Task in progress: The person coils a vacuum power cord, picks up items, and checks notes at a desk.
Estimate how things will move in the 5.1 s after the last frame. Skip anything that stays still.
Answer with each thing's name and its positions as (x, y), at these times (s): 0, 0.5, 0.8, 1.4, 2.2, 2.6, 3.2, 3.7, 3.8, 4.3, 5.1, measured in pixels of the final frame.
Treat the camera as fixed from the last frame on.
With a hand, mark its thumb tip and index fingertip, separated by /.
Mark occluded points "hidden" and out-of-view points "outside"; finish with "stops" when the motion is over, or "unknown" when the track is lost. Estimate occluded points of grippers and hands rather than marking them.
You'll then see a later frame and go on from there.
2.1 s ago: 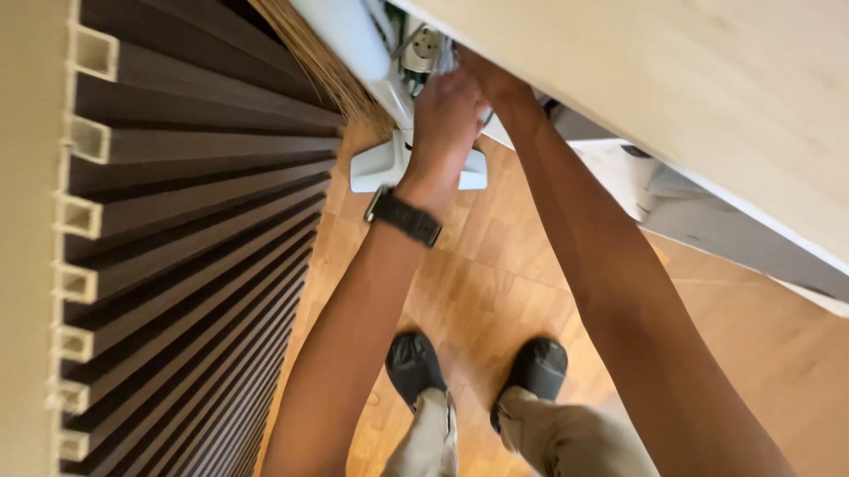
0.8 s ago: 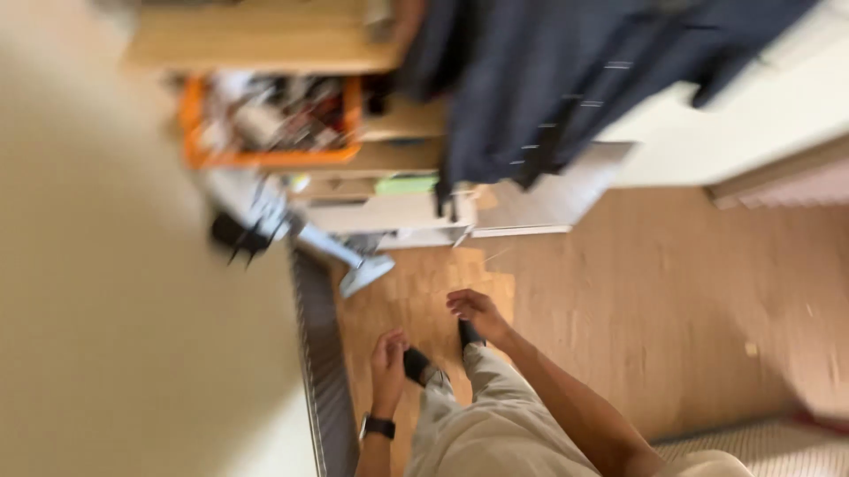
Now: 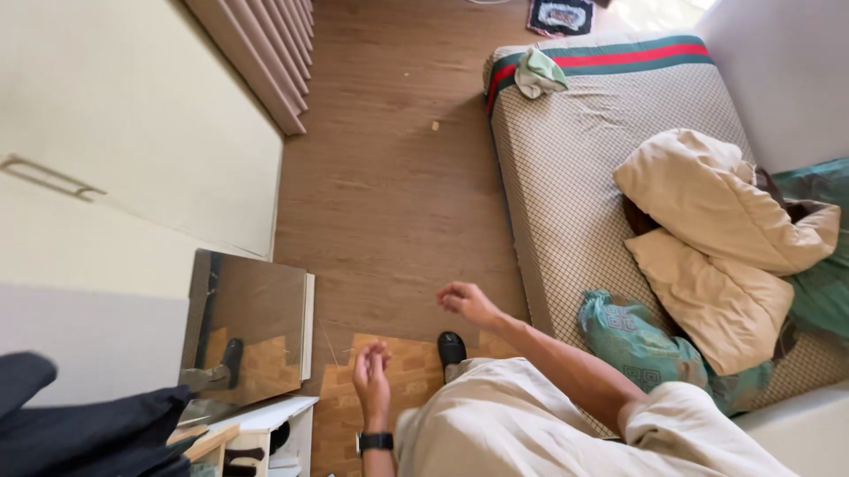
small tan paper scrap: (435, 126) (435, 126) (435, 126) (435, 126) (435, 126) (435, 126) (429, 127) (426, 96) (426, 77) outside outside
left hand: (376, 354)/(378, 343) (416, 242)/(421, 235) (389, 168)/(394, 164) (388, 63)/(392, 60) outside (394, 28)/(395, 28) (401, 87)/(399, 87) (416, 64)/(416, 62) (422, 51)/(421, 51) outside outside
right hand: (444, 299)/(438, 297) (477, 228)/(470, 226) (454, 150)/(448, 150) (469, 68)/(464, 70) outside (433, 62)/(436, 66) (431, 120)/(434, 119) (431, 86)/(431, 89) (431, 68)/(431, 70) outside outside

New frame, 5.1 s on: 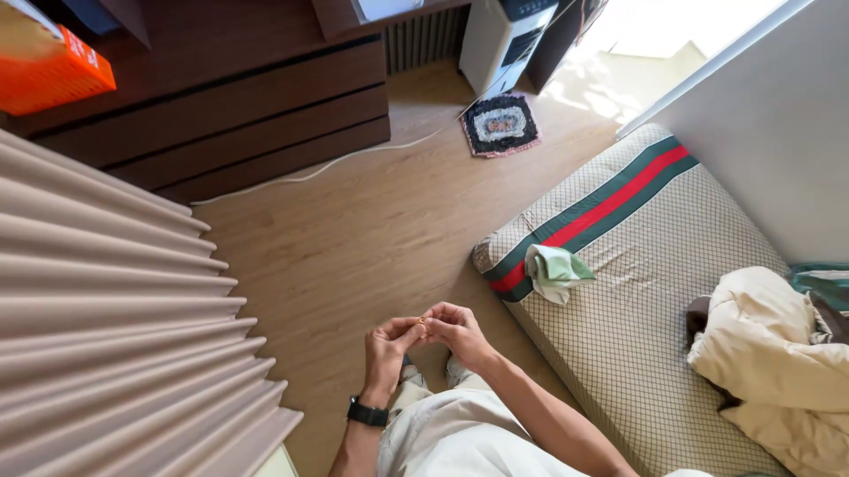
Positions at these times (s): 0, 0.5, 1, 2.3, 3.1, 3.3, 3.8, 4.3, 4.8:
cream door: (276, 464) (276, 464) (276, 464) (276, 464) (276, 464) outside outside outside outside
left hand: (423, 327)/(424, 322) (399, 325)/(396, 320) (398, 366)/(401, 363) outside outside outside outside outside outside
right hand: (428, 321)/(426, 318) (419, 338)/(411, 325) (408, 376)/(406, 372) outside outside outside outside outside outside

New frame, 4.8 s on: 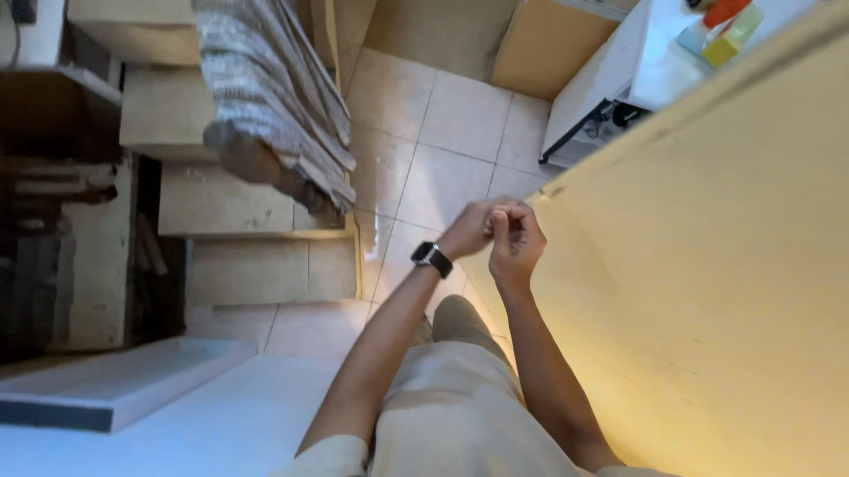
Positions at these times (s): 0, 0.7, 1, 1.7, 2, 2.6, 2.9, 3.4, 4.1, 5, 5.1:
left hand: (509, 221)/(520, 210) (444, 58)/(451, 55) (441, 4)/(446, 4) outside outside outside outside outside outside (523, 81)/(527, 94) (544, 95)/(556, 107)
right hand: (498, 211)/(496, 214) (471, 35)/(469, 40) outside/(470, 5) outside outside outside outside outside outside (490, 110)/(498, 121) (534, 115)/(541, 126)

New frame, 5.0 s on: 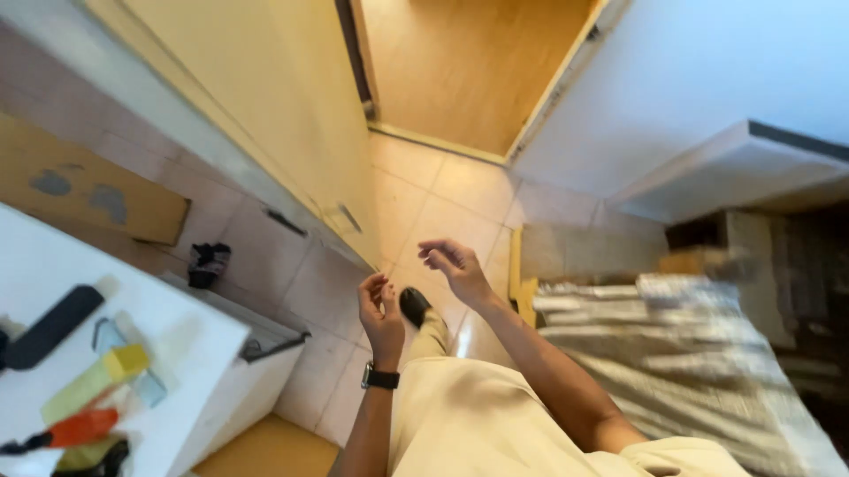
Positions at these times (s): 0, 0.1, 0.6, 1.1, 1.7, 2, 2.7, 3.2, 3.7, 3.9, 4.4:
cream door: (265, 106) (265, 106) (99, 93) outside (268, 3) outside outside outside outside outside outside
left hand: (387, 289)/(383, 277) (370, 266)/(359, 252) (363, 214)/(332, 206) (349, 197)/(319, 219) (453, 167)/(443, 181) (509, 129)/(500, 145) outside/(593, 3) outside outside outside outside
right hand: (433, 253)/(424, 245) (397, 228)/(388, 221) (328, 207)/(310, 205) (326, 201)/(318, 210) (455, 150)/(452, 160) (518, 107)/(516, 118) outside/(612, 6) outside outside outside outside

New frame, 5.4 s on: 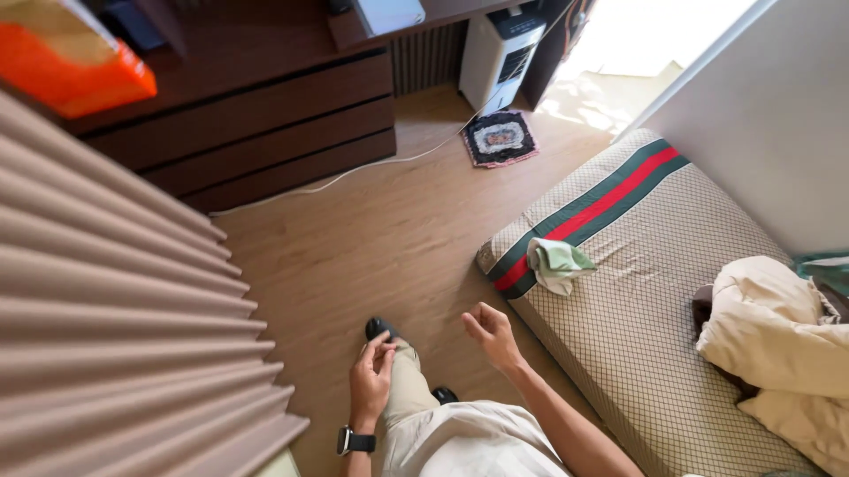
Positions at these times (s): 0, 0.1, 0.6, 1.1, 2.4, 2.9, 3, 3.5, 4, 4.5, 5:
left hand: (392, 342)/(388, 347) (393, 314)/(390, 318) (389, 176)/(383, 192) (426, 78)/(428, 93) outside outside outside outside outside outside outside
right hand: (463, 316)/(471, 327) (464, 295)/(465, 295) (446, 172)/(443, 170) (492, 82)/(489, 85) outside outside outside outside outside outside outside

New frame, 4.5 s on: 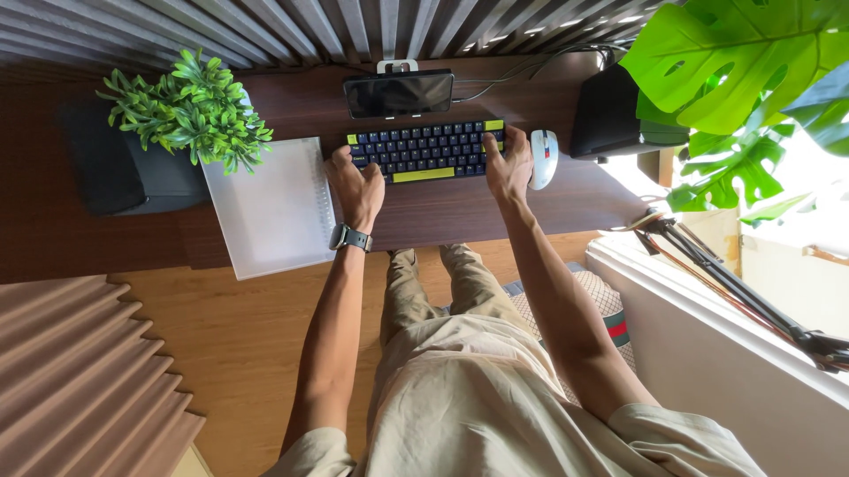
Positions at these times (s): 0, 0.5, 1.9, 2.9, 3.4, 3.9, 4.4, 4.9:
spiral notebook with translucent cover: (272, 208) (272, 208) (272, 208) (267, 228) (330, 208) (336, 207) (335, 211) (331, 212)
left hand: (369, 168)/(347, 149) (373, 119)/(318, 83) (285, 232)/(259, 223) (317, 326)/(313, 280) (286, 269)/(253, 254) (289, 265)/(269, 259) (289, 267)/(282, 261) (358, 269)/(353, 258)
right hand: (488, 137)/(507, 131) (433, 128)/(462, 60) (386, 190)/(385, 147) (286, 291)/(316, 245) (392, 258)/(384, 238) (406, 254)/(397, 242) (405, 260)/(395, 249) (407, 259)/(401, 248)

